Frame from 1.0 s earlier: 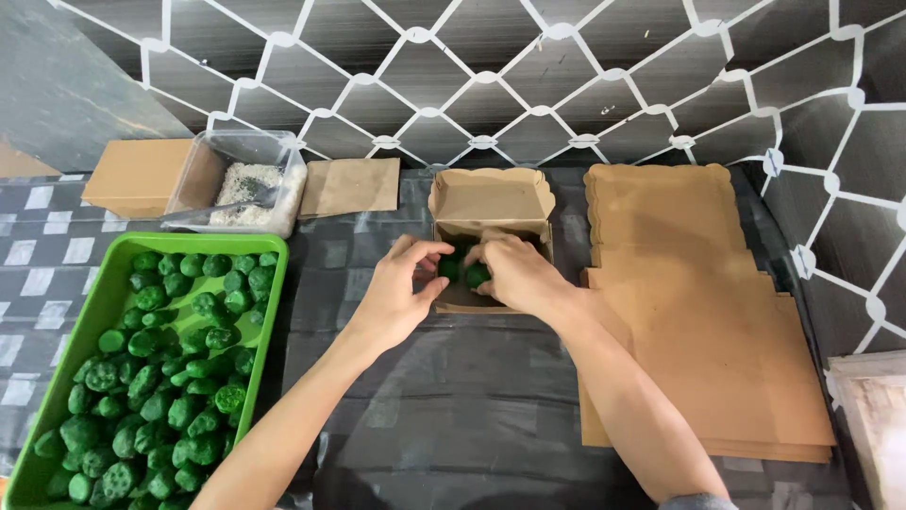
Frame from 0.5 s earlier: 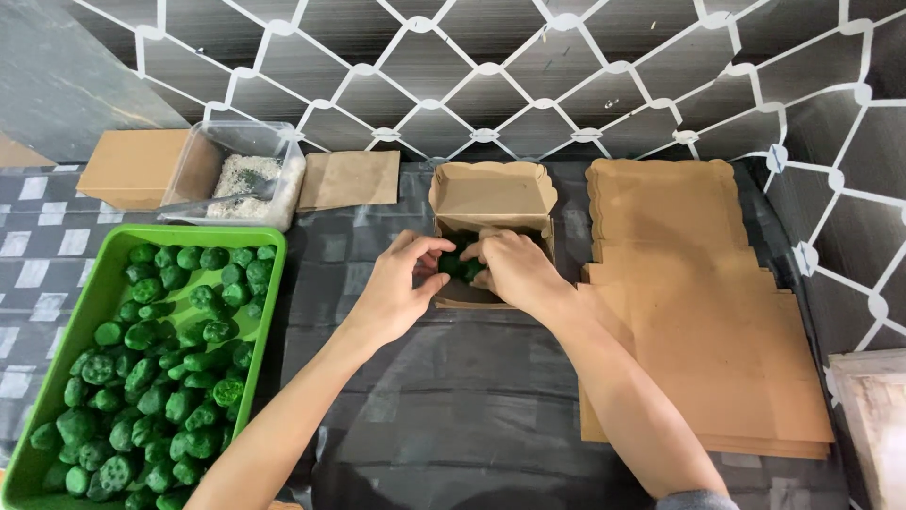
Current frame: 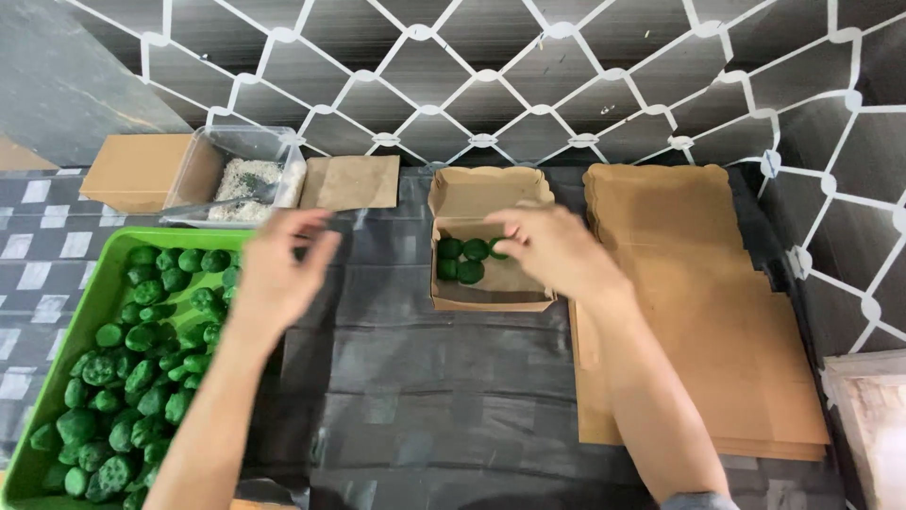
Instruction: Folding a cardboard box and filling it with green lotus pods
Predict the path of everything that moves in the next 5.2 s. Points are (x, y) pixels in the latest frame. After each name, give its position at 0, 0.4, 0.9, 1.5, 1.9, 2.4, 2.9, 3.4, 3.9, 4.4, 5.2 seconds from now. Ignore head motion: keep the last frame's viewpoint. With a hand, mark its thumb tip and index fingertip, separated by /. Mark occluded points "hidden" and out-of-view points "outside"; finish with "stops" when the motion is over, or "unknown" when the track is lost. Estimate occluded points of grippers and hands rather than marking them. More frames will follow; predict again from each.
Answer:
round green lotus pod: hidden hidden hidden (194, 290) (381, 252) (488, 246) (505, 265) (497, 270) (496, 268) (502, 263) (502, 263)
left hand: (334, 235)/(328, 213) (208, 307)/(166, 277) (216, 316)/(190, 290) (198, 296)/(189, 282) (369, 256)/(387, 234) (496, 259)/(491, 224) (471, 258)/(465, 226) (471, 276)/(471, 278) (461, 269)/(472, 268) (263, 281)/(226, 238) (217, 361)/(207, 323)
right hand: (498, 246)/(483, 220) (575, 217)/(570, 183) (569, 225)/(562, 189) (581, 229)/(575, 191) (522, 266)/(502, 222) (476, 261)/(469, 235) (520, 272)/(516, 271) (510, 276)/(504, 261) (509, 271)/(500, 256) (613, 184)/(610, 155) (631, 193)/(628, 161)

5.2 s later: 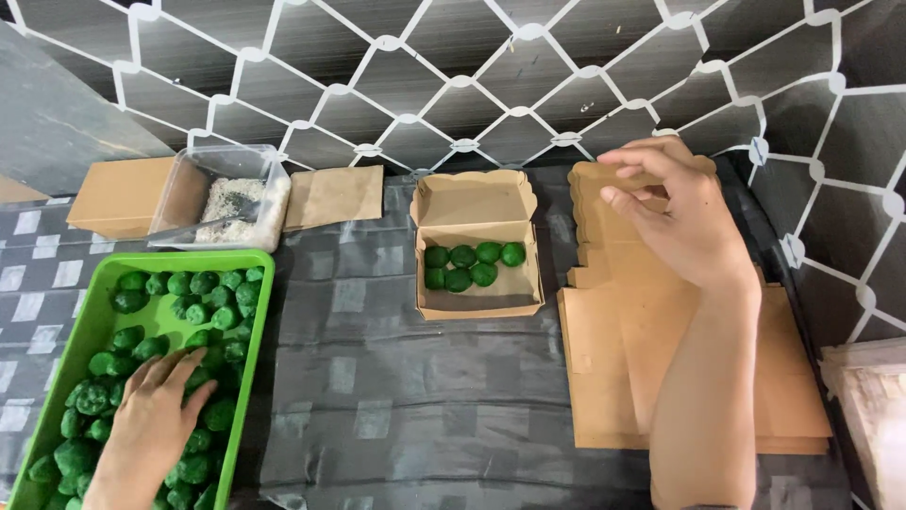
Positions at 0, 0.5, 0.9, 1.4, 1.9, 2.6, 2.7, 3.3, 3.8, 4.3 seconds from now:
round green lotus pod: hidden hidden hidden (189, 376) (267, 297) (508, 256) (514, 258) (508, 270) stops
left hand: (210, 388)/(198, 351) (221, 356)/(207, 348) (206, 369)/(168, 353) (205, 373)/(208, 361) (263, 311)/(266, 288) (506, 318)/(489, 257) (499, 329)/(484, 283) (476, 330)/(471, 291) (469, 337)/(470, 281) (459, 327)/(445, 291)
right hand: (610, 197)/(604, 166) (606, 205)/(600, 170) (600, 217)/(589, 180) (586, 220)/(579, 182) (566, 226)/(558, 189) (501, 267)/(501, 249) (519, 269)/(513, 259) (527, 275)/(524, 269) (530, 271)/(514, 268) (524, 278)/(494, 257)

